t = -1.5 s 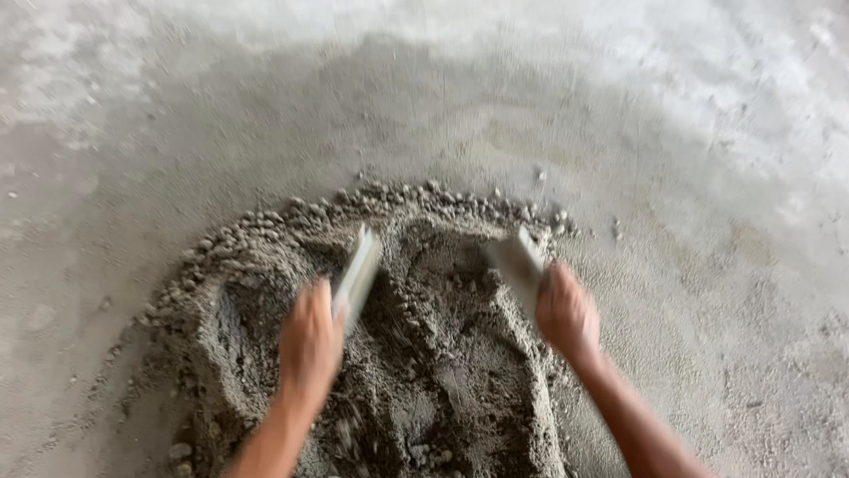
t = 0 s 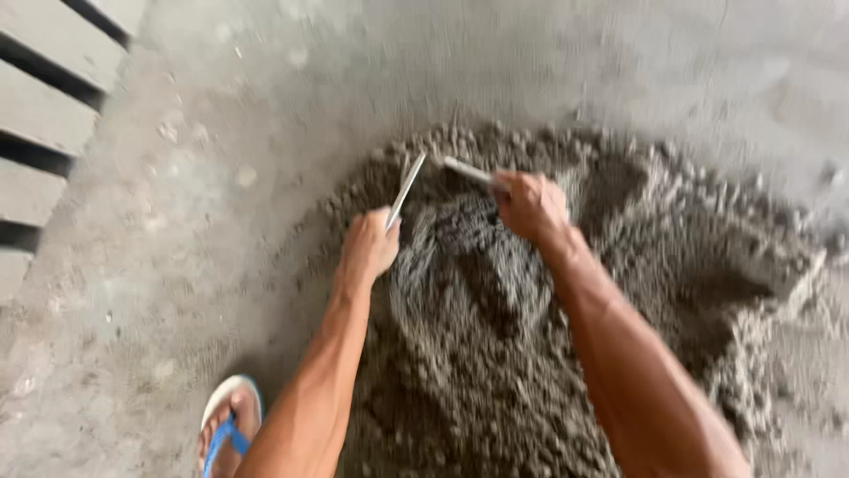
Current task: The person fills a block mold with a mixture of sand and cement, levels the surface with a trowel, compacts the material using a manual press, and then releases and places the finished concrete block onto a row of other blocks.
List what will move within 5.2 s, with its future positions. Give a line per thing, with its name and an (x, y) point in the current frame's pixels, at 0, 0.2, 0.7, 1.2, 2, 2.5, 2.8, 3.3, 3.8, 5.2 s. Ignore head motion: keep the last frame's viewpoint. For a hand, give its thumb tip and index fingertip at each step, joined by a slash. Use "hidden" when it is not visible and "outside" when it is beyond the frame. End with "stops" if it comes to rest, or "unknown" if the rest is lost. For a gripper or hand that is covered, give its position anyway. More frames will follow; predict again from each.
metal scraper plate: (405, 193) (454, 212) (514, 292) (570, 195) outside outside outside hidden hidden outside
metal scraper plate: (474, 174) (512, 209) (805, 377) (665, 213) outside outside outside hidden hidden outside
left hand: (400, 233)/(395, 240) (443, 264)/(438, 265) (458, 332)/(461, 334) (523, 231)/(530, 217) outside outside outside outside unknown
right hand: (497, 203)/(494, 191) (540, 239)/(535, 238) (776, 393)/(754, 387) (676, 247)/(655, 224) outside outside outside outside unknown

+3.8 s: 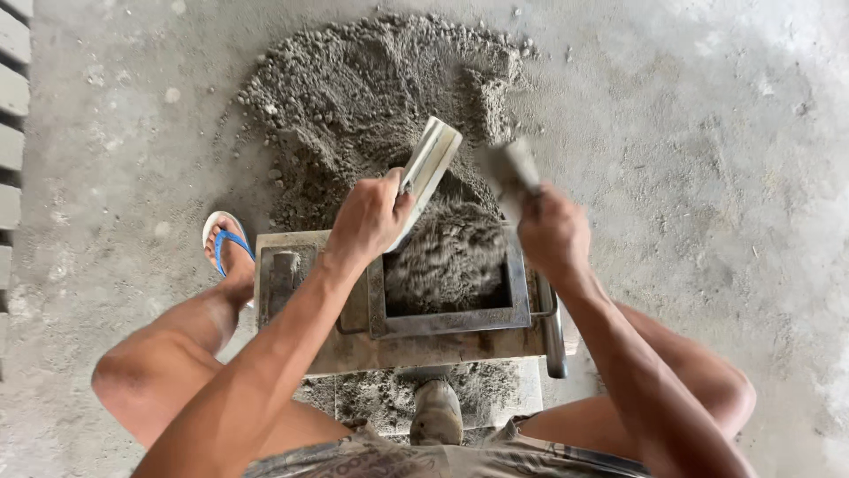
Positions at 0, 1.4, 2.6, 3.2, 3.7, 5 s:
metal scraper plate: (422, 179) (382, 150) (400, 241) (463, 258) (405, 238) (406, 177)
metal scraper plate: (515, 173) (424, 185) (476, 223) (452, 294) (455, 256) (442, 180)
left hand: (407, 199)/(406, 189) (377, 160)/(376, 157) (401, 300)/(390, 284) (425, 280)/(448, 268) (406, 296)/(393, 268) (386, 191)/(390, 184)
right hand: (532, 201)/(526, 220) (445, 177)/(448, 186) (530, 259)/(502, 236) (506, 292)/(486, 286) (505, 269)/(475, 256) (470, 194)/(470, 192)

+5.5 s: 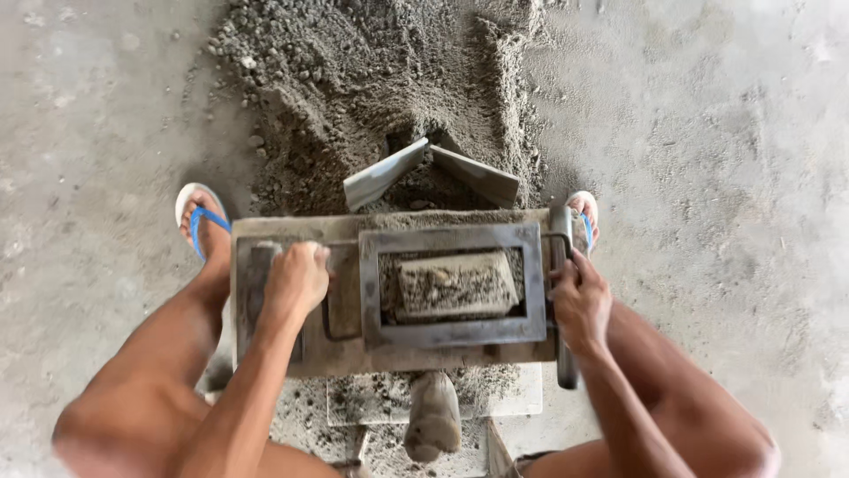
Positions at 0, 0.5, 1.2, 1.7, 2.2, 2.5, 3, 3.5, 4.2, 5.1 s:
steel bar: (564, 299) (564, 299) (564, 299) (564, 299) (564, 299) (579, 356) (693, 294) (522, 380) (521, 380) (511, 371)
wooden tamping block: hidden hidden (204, 429) (289, 332) (490, 292) (483, 289) (467, 275) (453, 290) (443, 287) (450, 290)
left hand: (325, 256)/(322, 272) (175, 286)/(166, 271) (218, 428)/(190, 420) (355, 343)/(324, 292) (543, 328)/(517, 278) (521, 324)/(510, 275) (492, 299)/(486, 261) (417, 342)/(406, 259) (415, 337)/(408, 259) (422, 342)/(413, 260)
right hand: (569, 269)/(573, 259) (326, 230)/(341, 224) (87, 414)/(99, 420) (587, 293)/(577, 300) (567, 331)/(577, 334) (566, 383)/(566, 371) (703, 278)/(648, 310) (504, 337)/(494, 364) (507, 328)/(496, 368) (506, 319)/(483, 360)

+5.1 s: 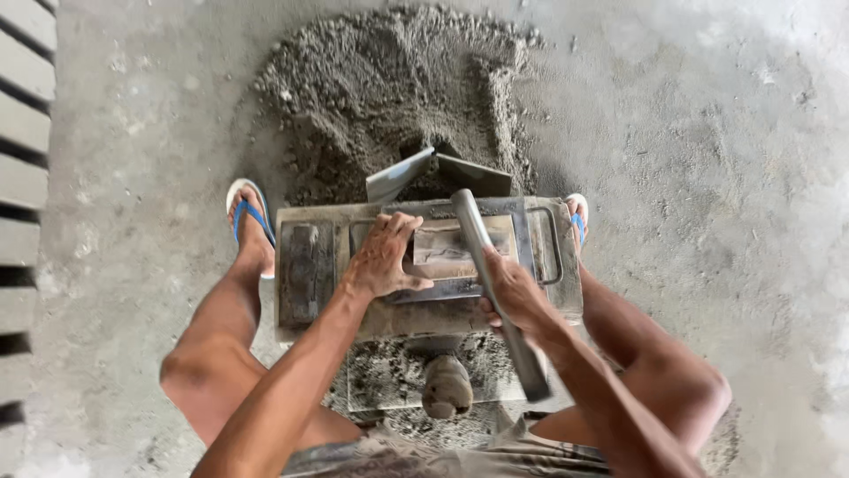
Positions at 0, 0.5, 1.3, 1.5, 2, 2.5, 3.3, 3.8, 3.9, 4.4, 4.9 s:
steel bar: (500, 295) (499, 279) (547, 252) (541, 273) stops
wooden tamping block: (451, 247) (446, 246) (456, 246) (456, 248) (151, 284) (200, 445) (271, 382) stops
rectangular steel trowel: hidden hidden hidden hidden hidden hidden hidden (685, 424) (670, 407) (560, 339) (623, 283)
left hand: (429, 293)/(420, 228) (423, 298)/(416, 231) (479, 275)/(472, 231) (481, 275)/(474, 237) (192, 311)/(157, 269) (217, 426)/(188, 410) (461, 295)/(441, 254) (791, 384)/(752, 365) (796, 393)/(749, 376) (694, 289)/(647, 282) (676, 247)/(638, 228)
right hand: (493, 251)/(478, 291) (495, 255)/(487, 283) (555, 270)/(555, 269) (539, 271)/(531, 238) (196, 289)/(163, 254) (128, 411)/(97, 410) (452, 226)/(466, 195) (708, 407)/(726, 425) (665, 395)/(670, 411) (550, 349)/(557, 356) (614, 301)/(620, 307)

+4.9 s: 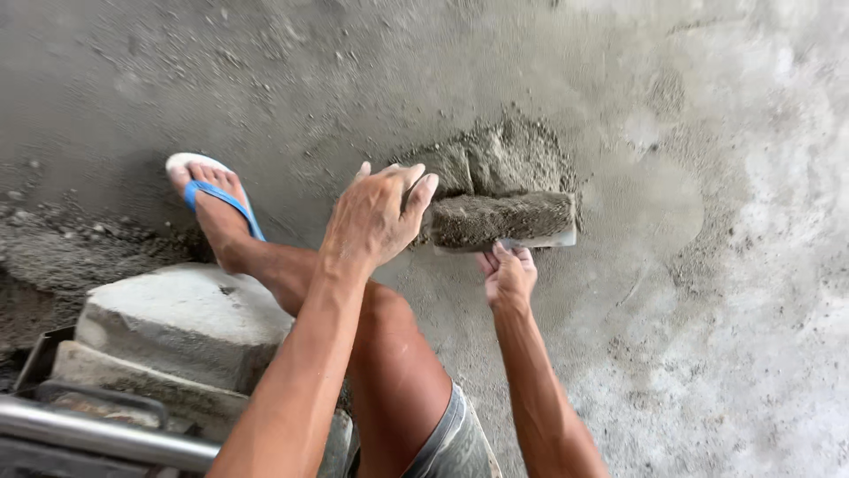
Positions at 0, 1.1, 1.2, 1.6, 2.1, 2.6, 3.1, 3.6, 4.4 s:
rectangular steel trowel: (504, 226) (401, 192) (390, 179) (299, 292) (356, 255) (319, 227) (303, 273) (330, 273) (377, 219)
left hand: (438, 186)/(424, 176) (230, 299)/(225, 267) (187, 309)/(186, 276) (202, 297)/(206, 266) (238, 288)/(233, 259) (231, 288)/(229, 256) (167, 323)/(167, 286) (230, 291)/(224, 260) (246, 288)/(237, 256)
right hand: (501, 249)/(510, 251) (414, 232)/(421, 217) (392, 212)/(398, 194) (288, 297)/(313, 253) (343, 254)/(365, 191) (324, 216)/(324, 210) (289, 287)/(311, 278) (322, 285)/(343, 243) (367, 230)/(369, 217)

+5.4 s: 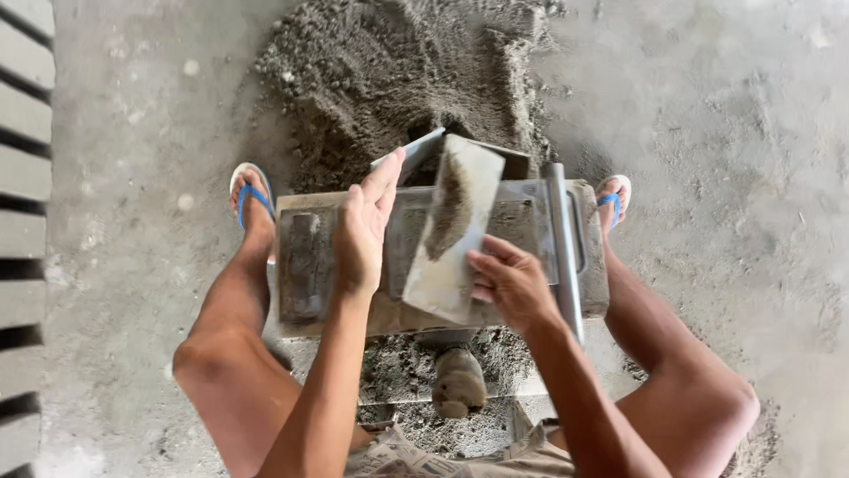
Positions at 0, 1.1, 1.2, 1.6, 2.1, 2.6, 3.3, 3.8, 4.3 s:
steel bar: (564, 255) (564, 255) (564, 255) (564, 255) (564, 255) (598, 233) (610, 262) (579, 225) (520, 248)
rectangular steel trowel: (454, 228) (727, 355) (747, 364) (747, 364) (747, 364) (747, 364) (747, 364) hidden hidden
dark metal press plate with handle: (305, 263) (305, 263) (305, 263) (305, 263) (324, 249) (488, 228) (483, 225) (482, 228) (478, 212)
left hand: (366, 196)/(408, 160) (738, 278)/(717, 282) (684, 253)/(689, 251) (374, 218)/(355, 207) (349, 239)/(314, 239) (517, 249)/(502, 213) (530, 249)/(515, 201) (488, 265)/(466, 196) (472, 271)/(454, 202)
right hand: (480, 265)/(479, 246) (801, 336)/(790, 340) (769, 286)/(758, 306) (470, 229)/(461, 216) (623, 236)/(615, 231) (608, 249)/(596, 256) (619, 268)/(620, 251) (549, 234)/(546, 245) (497, 227)/(493, 266)

